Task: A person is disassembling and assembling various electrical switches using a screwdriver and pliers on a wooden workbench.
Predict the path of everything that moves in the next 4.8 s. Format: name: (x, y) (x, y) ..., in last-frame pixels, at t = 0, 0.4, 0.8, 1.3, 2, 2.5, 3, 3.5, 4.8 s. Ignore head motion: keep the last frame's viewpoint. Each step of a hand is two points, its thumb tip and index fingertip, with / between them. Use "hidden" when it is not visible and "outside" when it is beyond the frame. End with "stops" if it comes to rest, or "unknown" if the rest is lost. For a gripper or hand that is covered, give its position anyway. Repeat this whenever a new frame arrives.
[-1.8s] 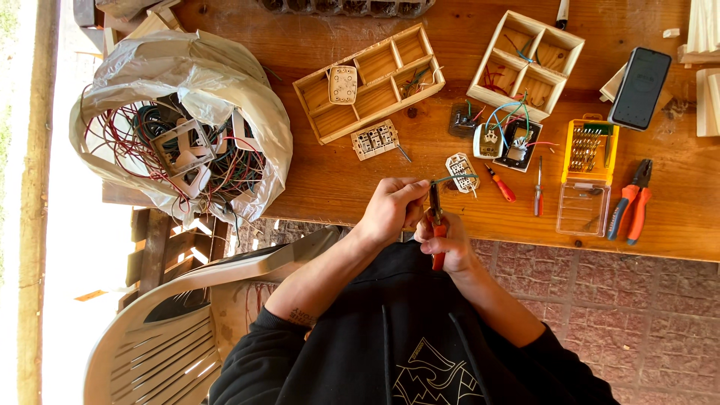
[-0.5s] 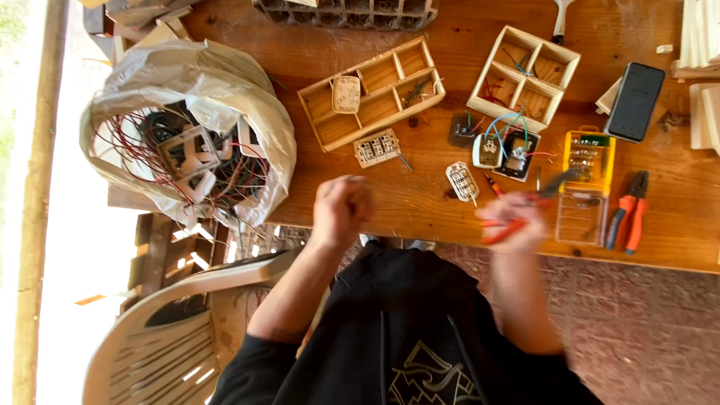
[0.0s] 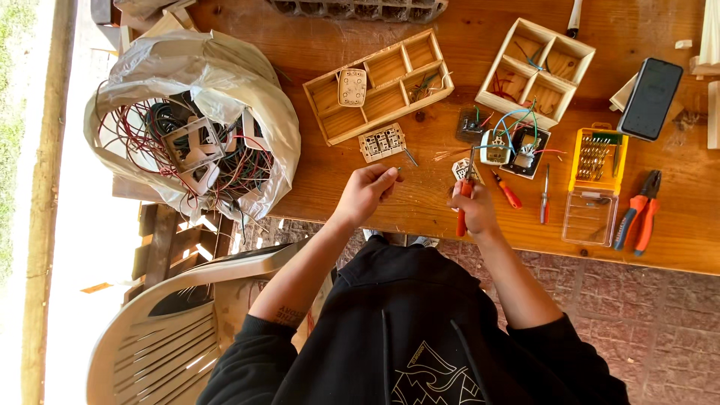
red-handled needle-nose pliers: (466, 189) (456, 194) (448, 200) (447, 213) (432, 204) stops
short blue wire with copper strands: (468, 150) (457, 156) (450, 163) (415, 151) (417, 169) (449, 176) (439, 170) (450, 198) (450, 186)
left hand: (395, 171)/(400, 183) (385, 174)/(386, 170) (416, 168)/(418, 159) (401, 165)/(403, 162) (402, 178)/(403, 173) (404, 160)/(403, 148) (435, 181)/(438, 181) (448, 199)/(451, 212) (438, 191)/(432, 191)
right hand: (449, 202)/(456, 194) (442, 207)/(448, 198) (435, 217)/(441, 208) (429, 232)/(428, 219) (457, 158)/(459, 152) (437, 190)/(438, 182) (471, 187)/(472, 180) (462, 192)/(460, 195) (458, 192)/(459, 195)

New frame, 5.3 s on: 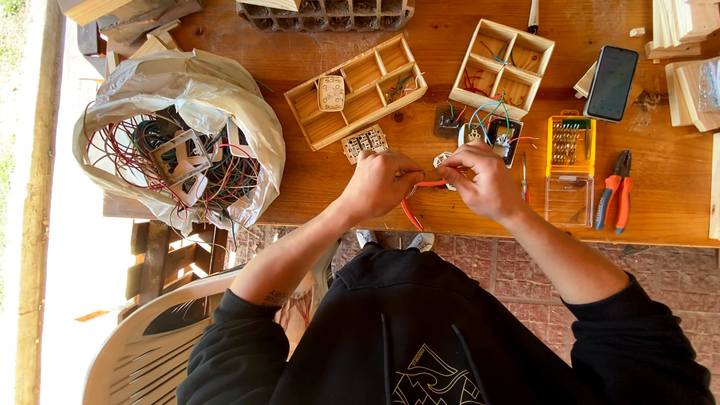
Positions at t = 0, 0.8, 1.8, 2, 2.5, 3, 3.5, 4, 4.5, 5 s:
short blue wire with copper strands: (430, 170) (423, 174) (411, 176) (412, 175) (403, 172) (402, 169) (405, 165) (407, 166) (412, 167) (432, 177)
left hand: (419, 175)/(419, 178) (412, 178)/(408, 176) (399, 181)/(394, 179) (394, 181)/(388, 177) (390, 177)/(386, 180) (390, 177)/(383, 170) (386, 166)/(382, 166) (391, 170)/(384, 171) (399, 174)/(389, 171) (417, 188)/(410, 186)
right hand: (437, 170)/(441, 171) (434, 176)/(436, 177) (429, 178)/(434, 179) (432, 175)/(437, 174) (433, 169)/(438, 168) (438, 168)/(441, 169) (448, 159)/(452, 160) (453, 157)/(456, 158) (458, 157)/(459, 159) (469, 157)/(471, 159)

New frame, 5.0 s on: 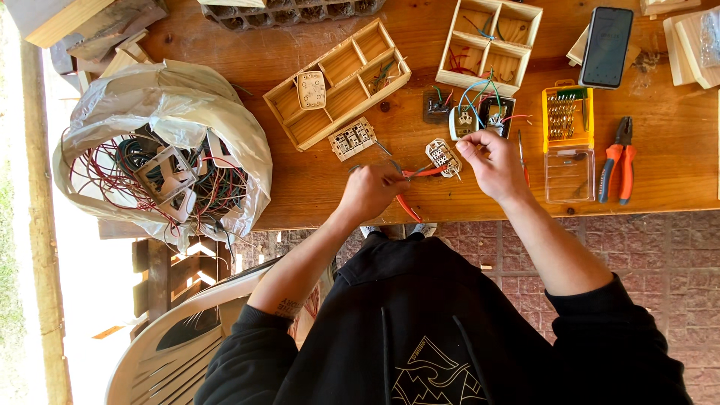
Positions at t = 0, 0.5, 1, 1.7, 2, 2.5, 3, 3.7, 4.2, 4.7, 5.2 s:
red-handled needle-nose pliers: (409, 185) (409, 185) (409, 185) (400, 187) (401, 189) (410, 207) (412, 203) (409, 204) (409, 207) (411, 210) (403, 190)
short blue wire with copper strands: (422, 170) (426, 184) (418, 177) (381, 175) (375, 172) (389, 171) (395, 177) (397, 173) (397, 176) (400, 175) (384, 162)
left hand: (407, 183)/(400, 182) (431, 205)/(431, 197) (424, 195)/(422, 193) (378, 184)/(380, 177) (372, 181)/(374, 175) (388, 176)/(387, 173) (394, 180)/(394, 179) (394, 188)/(396, 192) (386, 180)/(380, 183) (387, 175)/(390, 178) (382, 155)/(382, 160)
right hand: (458, 146)/(460, 147) (448, 139)/(441, 142) (428, 188)/(426, 191) (390, 208)/(409, 172) (405, 210)/(413, 180) (400, 221)/(398, 216) (398, 214)/(404, 209) (398, 219)/(403, 209) (398, 222)/(403, 210) (400, 220)/(404, 217) (391, 201)/(409, 190)

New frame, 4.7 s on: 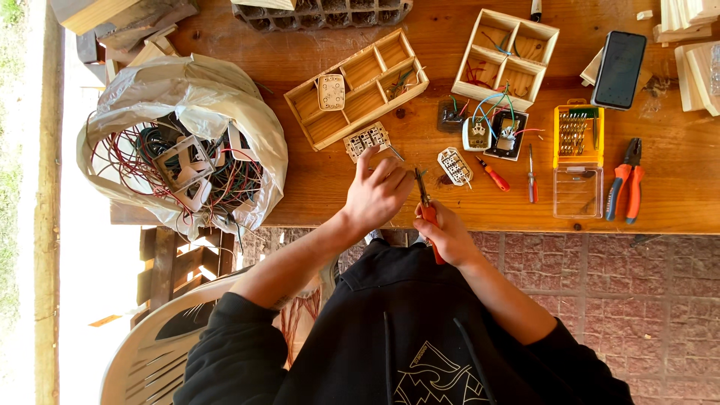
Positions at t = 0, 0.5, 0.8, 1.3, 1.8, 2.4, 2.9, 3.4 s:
red-handled needle-nose pliers: (428, 209) (417, 192) (428, 192) (447, 189) (420, 195) stops
short blue wire with copper strands: (416, 175) (400, 163) (382, 141) (387, 161) (408, 194) (380, 158) (390, 158) (395, 159)
left hand: (405, 174)/(407, 177) (401, 154)/(401, 159) (376, 143)/(389, 152) (387, 169)/(390, 156) (417, 196)/(425, 190) (386, 161)/(384, 157) (399, 158)/(394, 154) (403, 158)/(408, 159)
right hand: (413, 220)/(417, 218) (403, 203)/(421, 193) (410, 195)/(415, 188) (435, 197)/(436, 182) (411, 201)/(425, 185) (405, 184)/(421, 166) (402, 180)/(403, 178) (415, 170)/(409, 176)

